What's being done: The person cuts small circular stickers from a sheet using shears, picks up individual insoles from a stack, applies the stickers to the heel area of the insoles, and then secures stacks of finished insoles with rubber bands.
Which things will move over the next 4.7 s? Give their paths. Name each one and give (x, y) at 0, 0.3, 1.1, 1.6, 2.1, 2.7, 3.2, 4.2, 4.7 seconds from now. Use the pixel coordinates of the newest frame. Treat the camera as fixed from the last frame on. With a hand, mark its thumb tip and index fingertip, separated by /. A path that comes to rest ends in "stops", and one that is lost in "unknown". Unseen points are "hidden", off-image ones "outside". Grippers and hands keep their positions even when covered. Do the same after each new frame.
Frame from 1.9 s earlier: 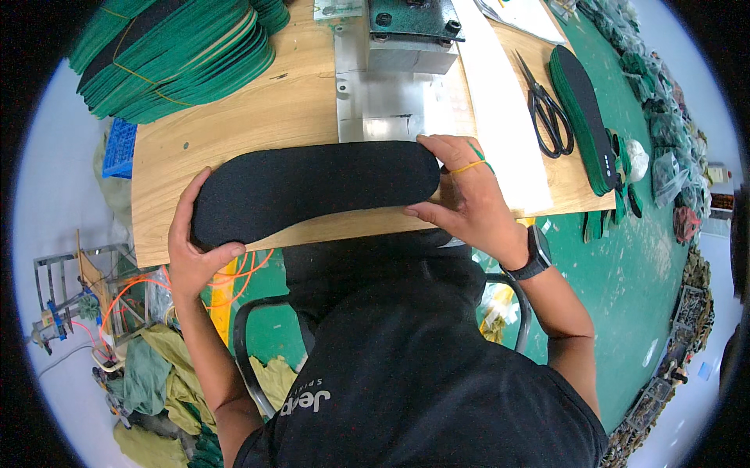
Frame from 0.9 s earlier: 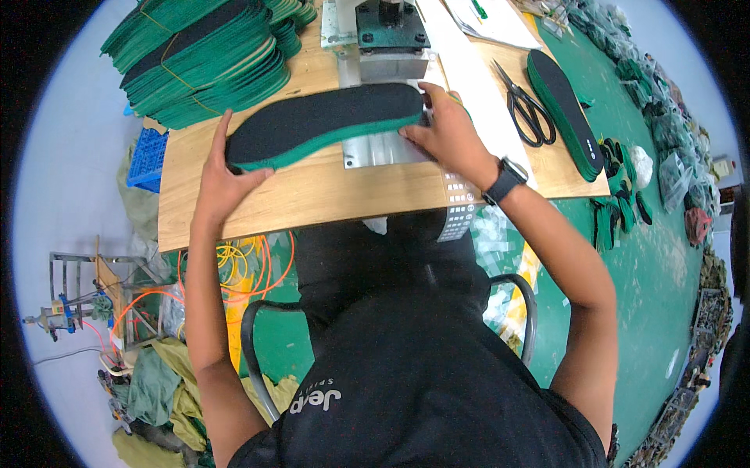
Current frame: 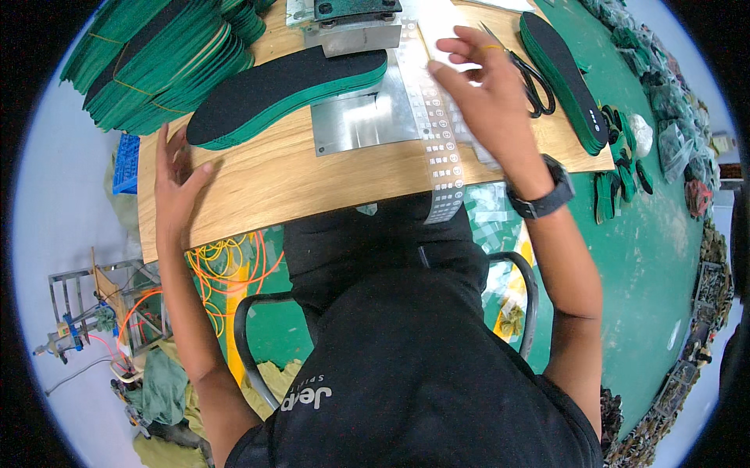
clear strip of logo stickers: (438, 135) (438, 135) (408, 154) (372, 191) (369, 187) (397, 201) (350, 202) (354, 242) (415, 240)
black shears: (526, 75) hidden hidden (517, 71) (552, 113) (457, 137) (438, 252) (433, 267) (521, 90)
yellow rubber band: (492, 48) (507, 54) (567, 84) hidden hidden (483, 155) hidden hidden hidden
left hand: (208, 161)/(169, 123) (212, 173)/(200, 147) (392, 171)/(408, 178) (350, 167)/(361, 165) (343, 162)/(352, 150) (389, 207)/(393, 202) (342, 188)/(348, 183) (358, 243)/(355, 246) (420, 244)/(423, 237)
right hand: (430, 66)/(454, 33) (427, 6)/outside (505, 128)/(519, 114) (528, 86)/(541, 72) (553, 142)/(541, 94) (414, 176)/(433, 124) (454, 320)/(428, 234) (440, 324)/(419, 262) (522, 106)/(538, 85)

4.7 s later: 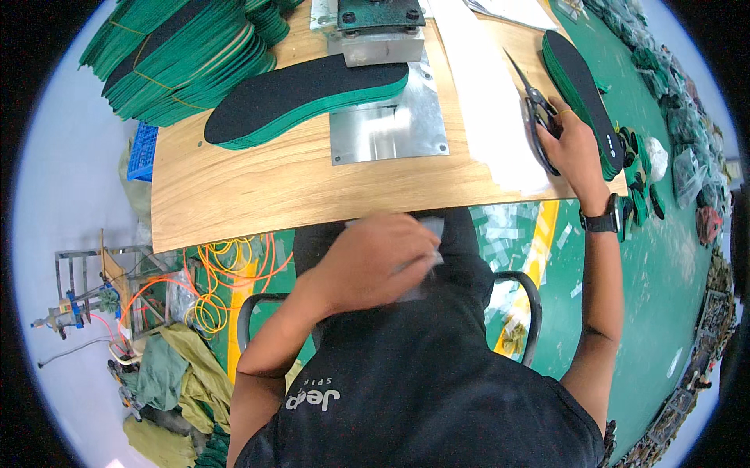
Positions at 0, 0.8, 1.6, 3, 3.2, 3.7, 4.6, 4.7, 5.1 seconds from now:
clear strip of logo stickers: (422, 255) (376, 201) (382, 139) (396, 155) (381, 142) (384, 147) (391, 141) stops
yellow rubber band: hidden (425, 192) hidden (431, 134) hidden hidden hidden hidden hidden
left hand: (426, 261)/(430, 254) (315, 114)/(302, 62) (325, 115)/(317, 63) (278, 81)/(282, 81) (277, 84)/(284, 80) (290, 88)/(293, 78) (266, 75)/(276, 63) (271, 77)/(281, 67) (284, 85)/(287, 75)
right hand: (538, 128)/(556, 107) (381, 200)/(383, 210) (385, 96)/(379, 115) (400, 137)/(396, 155) (389, 99)/(381, 115) (390, 96)/(384, 115) (393, 97)/(386, 110) (391, 97)/(384, 111) (390, 90)/(383, 112)

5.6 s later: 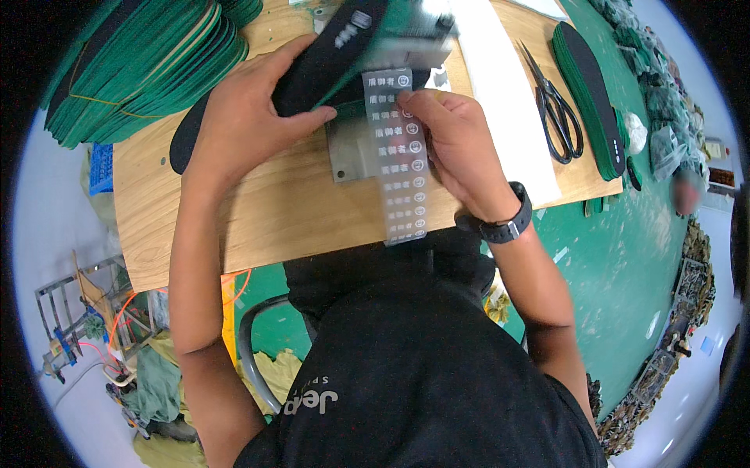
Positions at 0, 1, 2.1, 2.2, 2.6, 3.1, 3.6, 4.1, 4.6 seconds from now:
stack of black and green insoles: (305, 82) (285, 101) (273, 105) (272, 105) (290, 89) (280, 103) (272, 100) (300, 87) (278, 102)
clear strip of logo stickers: (398, 154) (400, 160) (400, 152) (400, 154) (396, 163) (428, 168) (398, 152) (397, 163) (402, 155)
left hand: (317, 111)/(314, 37) (261, 81)/(260, 70) (246, 75)/(251, 63) (248, 77)/(251, 65) (307, 106)/(296, 36) (274, 81)/(271, 62) (249, 79)/(255, 63) (308, 109)/(296, 33) (265, 80)/(265, 57)
right hand: (413, 92)/(398, 115) (406, 91)/(398, 121) (408, 95)/(399, 120) (407, 96)/(400, 120) (416, 89)/(406, 126) (453, 93)/(436, 109) (403, 96)/(402, 126) (407, 94)/(402, 127) (419, 96)/(414, 120)

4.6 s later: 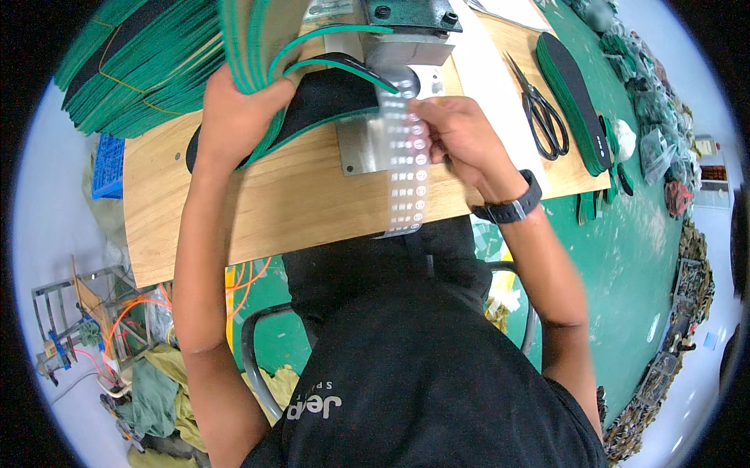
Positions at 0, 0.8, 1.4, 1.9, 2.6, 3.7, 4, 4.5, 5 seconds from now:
stack of black and green insoles: (298, 101) (305, 88) (295, 107) (290, 104) (325, 86) (290, 83) (273, 98) (279, 101) (279, 105)
clear strip of logo stickers: (405, 152) (403, 160) (413, 154) (401, 150) (396, 160) (393, 180) (398, 153) (406, 154) (399, 156)
left hand: (289, 79)/(287, 61) (315, 102)/(304, 53) (295, 86)/(286, 67) (277, 82)/(270, 74) (326, 115)/(305, 36) (304, 90)/(289, 42) (259, 75)/(254, 60) (266, 78)/(262, 68) (267, 77)/(260, 77)
right hand: (420, 100)/(416, 122) (410, 99)/(413, 131) (430, 100)/(425, 121) (405, 102)/(410, 130) (411, 109)/(413, 133) (421, 101)/(420, 127) (408, 101)/(414, 128) (410, 103)/(418, 133) (405, 109)/(411, 134)

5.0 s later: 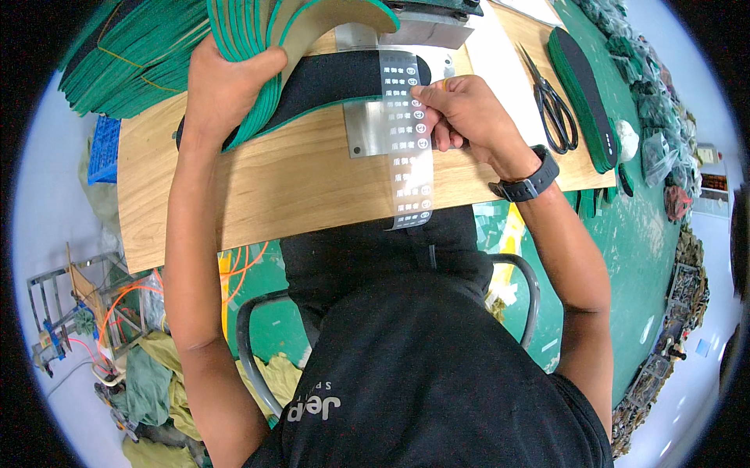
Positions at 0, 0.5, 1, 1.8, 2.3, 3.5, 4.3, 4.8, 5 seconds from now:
stack of black and green insoles: (284, 82) (288, 83) (296, 76) (310, 69) (300, 65) (284, 76) (280, 62) (274, 81) (276, 99)
clear strip of logo stickers: (408, 140) (409, 151) (409, 140) (408, 145) (402, 162) (409, 154) (416, 159) hidden hidden
left hand: (273, 52)/(265, 52) (278, 50)/(267, 43) (287, 53)/(276, 41) (329, 94)/(315, 23) (309, 75)/(295, 31) (283, 56)/(272, 46) (290, 62)/(277, 33) (248, 92)/(242, 44) (263, 134)/(247, 84)
right hand: (415, 92)/(421, 118) (416, 90)/(422, 119) (420, 88)/(425, 119) (420, 98)/(423, 119) (448, 79)/(444, 100) (409, 89)/(421, 120) (422, 101)/(420, 114) (573, 33)/(578, 43) (585, 98)/(592, 108)

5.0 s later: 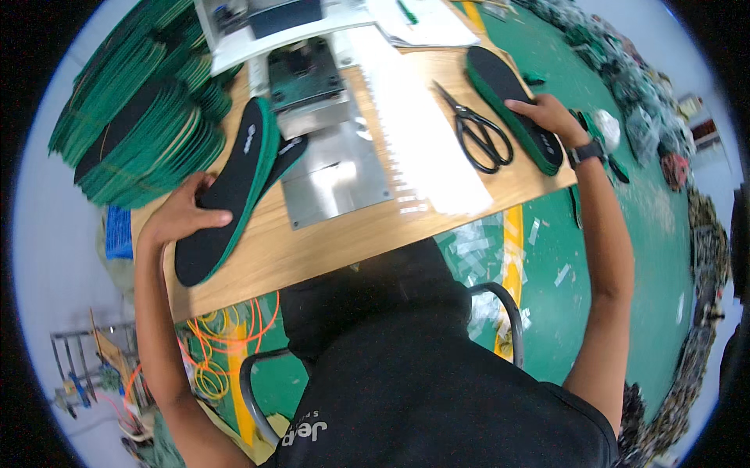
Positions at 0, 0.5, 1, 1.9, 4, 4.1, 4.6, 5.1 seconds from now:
stack of black and green insoles: (237, 191) (215, 201) (209, 286) (183, 236) (440, 155) (441, 155) (449, 157) (542, 254)
stack of black and green insoles: (516, 105) (515, 107) (174, 260) (206, 269) (399, 228) (453, 226) (394, 154) (565, 279)
yellow rubber band: hidden hidden hidden (203, 208) (437, 272) (458, 285) (420, 264) (565, 261)
left hand: (229, 220)/(216, 181) (189, 236)/(172, 190) (193, 279)/(187, 264) (197, 316)/(139, 249) (369, 343)/(365, 344) (367, 343)/(375, 334) (393, 271)/(353, 184) (324, 244)/(324, 210)
right hand: (511, 106)/(528, 112) (510, 109)/(531, 102) (223, 245)/(203, 210) (228, 275)/(177, 206) (415, 274)/(463, 173) (446, 292)/(492, 164) (470, 277)/(545, 232) (596, 292)/(575, 258)

